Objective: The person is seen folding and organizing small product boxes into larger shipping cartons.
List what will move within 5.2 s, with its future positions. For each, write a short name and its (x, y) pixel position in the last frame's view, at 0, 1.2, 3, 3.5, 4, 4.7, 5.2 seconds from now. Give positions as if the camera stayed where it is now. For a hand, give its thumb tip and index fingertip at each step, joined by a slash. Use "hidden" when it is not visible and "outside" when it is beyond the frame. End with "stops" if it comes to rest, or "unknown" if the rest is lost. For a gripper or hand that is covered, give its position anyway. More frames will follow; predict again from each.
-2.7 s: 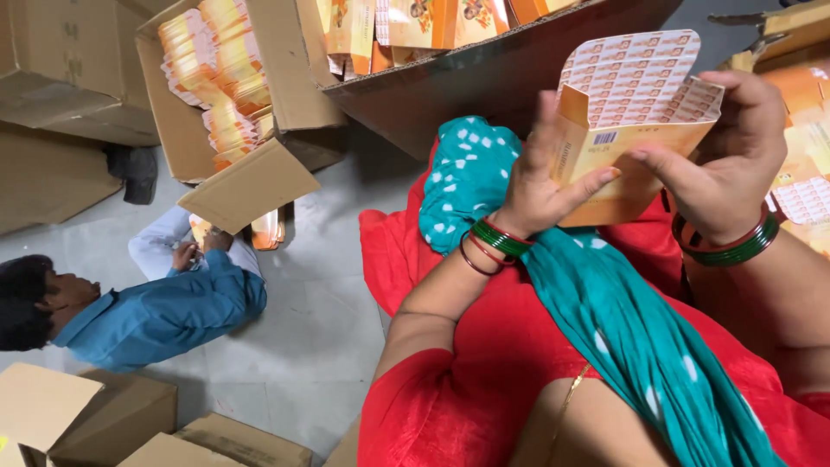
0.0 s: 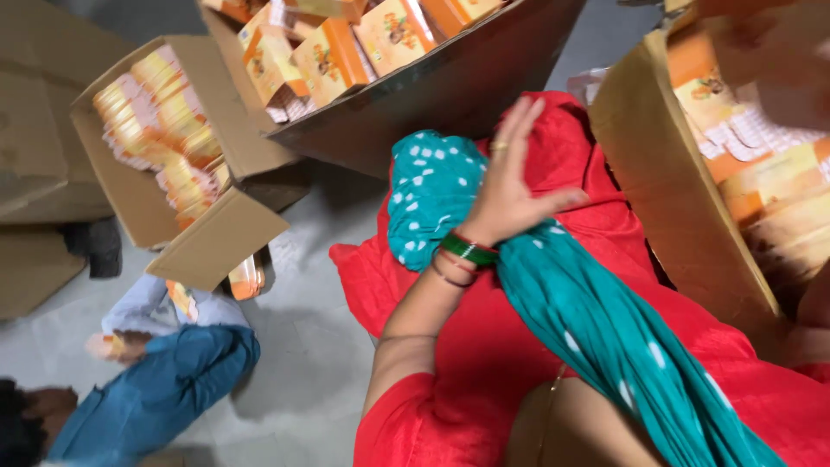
orange product box: (785, 58) (563, 168) hidden hidden hidden hidden hidden
orange product box: hidden hidden hidden (511, 117) (555, 145) (556, 151) (550, 189)
left hand: (578, 186)/(538, 103) (558, 192)/(526, 141) (459, 110)/(405, 73) (534, 206)/(541, 148) (564, 206)/(540, 121) (552, 180)/(496, 116) (569, 205)/(461, 109)
right hand: (718, 183)/(727, 156) (580, 146)/(585, 134) unknown

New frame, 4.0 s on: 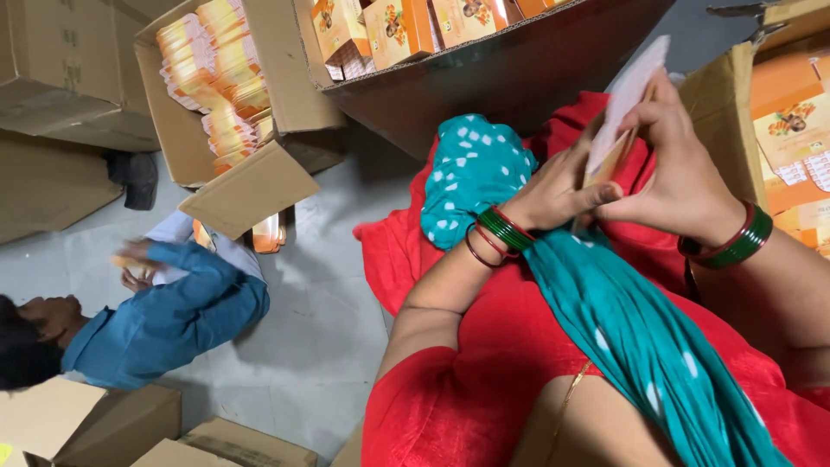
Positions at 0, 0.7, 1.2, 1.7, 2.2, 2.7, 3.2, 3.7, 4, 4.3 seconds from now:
orange product box: (620, 130) (621, 135) (609, 172) (606, 171) (541, 51) hidden hidden hidden hidden hidden
orange product box: (791, 119) (791, 119) (791, 119) (791, 119) (803, 92) (814, 66) (825, 41) (641, 156) (646, 138) (642, 172)
left hand: (617, 195)/(607, 107) (611, 165)/(568, 88) (626, 190)/(532, 77) (620, 186)/(548, 79) (552, 113)/(535, 83) outside (622, 168)/(596, 60) (608, 218)/(648, 138) (623, 156)/(586, 94) (625, 172)/(616, 145)
right hand: (592, 205)/(625, 117) (625, 154)/(647, 129) (628, 157)/(655, 132) (638, 143)/(632, 124) (670, 115)/(693, 53) unknown

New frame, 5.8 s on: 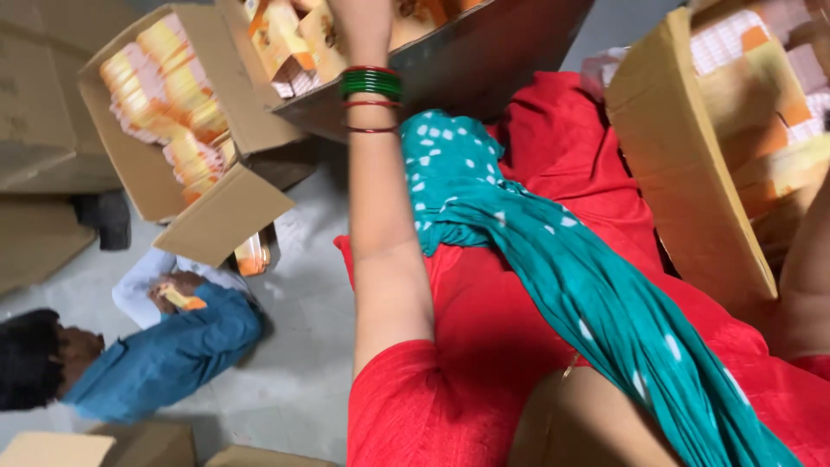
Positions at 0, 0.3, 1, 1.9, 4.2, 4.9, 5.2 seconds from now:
orange product box: (746, 84) (743, 73) (697, 44) (602, 159) hidden hidden hidden
orange product box: hidden hidden hidden hidden (798, 34) (608, 107) (603, 122)
left hand: outside (443, 8)/outside (602, 136)/(563, 59) (610, 165)/(554, 82) (556, 131)/(524, 57) (593, 148)/(595, 109) (600, 165)/(526, 82)
right hand: (758, 87)/(790, 47) (765, 73)/(793, 71) (743, 33)/(747, 19) (634, 125)/(654, 98) (757, 100)/(773, 77) (590, 160)/(616, 81) (596, 157)/(648, 120)

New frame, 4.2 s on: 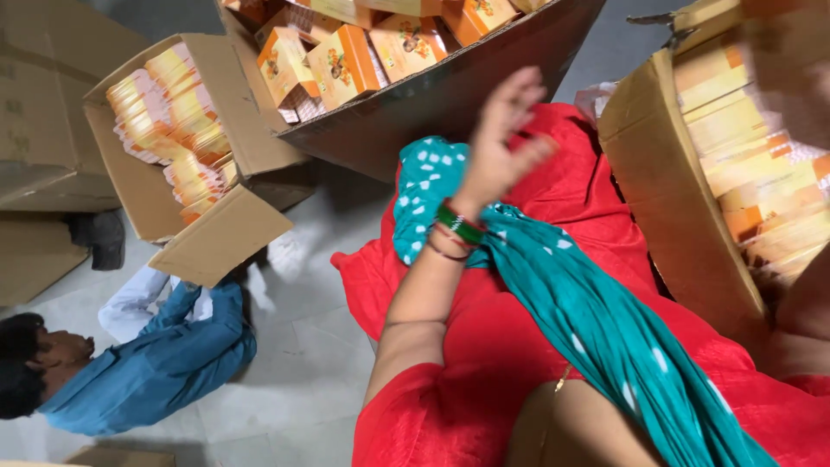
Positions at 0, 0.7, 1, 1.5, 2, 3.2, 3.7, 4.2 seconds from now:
orange product box: (785, 65) (605, 126) (599, 139) (595, 153) (571, 170) (540, 14) (414, 20) (414, 20)
large dark-sided shipping carton: (409, 75) (409, 75) (409, 75) (409, 75) (409, 75) (409, 75) (409, 75) (385, 12)
left hand: (553, 145)/(525, 75) (588, 164)/(592, 127) (593, 179)/(523, 97) (602, 153)/(550, 109) (586, 170)/(537, 123) (436, 117)/(388, 82) (385, 143)/(321, 113) (256, 181)/(261, 171)
right hand: (744, 125)/(760, 103) (584, 173)/(608, 100) (592, 172)/(641, 139) (613, 140)/(649, 116) (589, 147)/(601, 143) (564, 62)/(562, 16) outside (605, 56)/(598, 18)

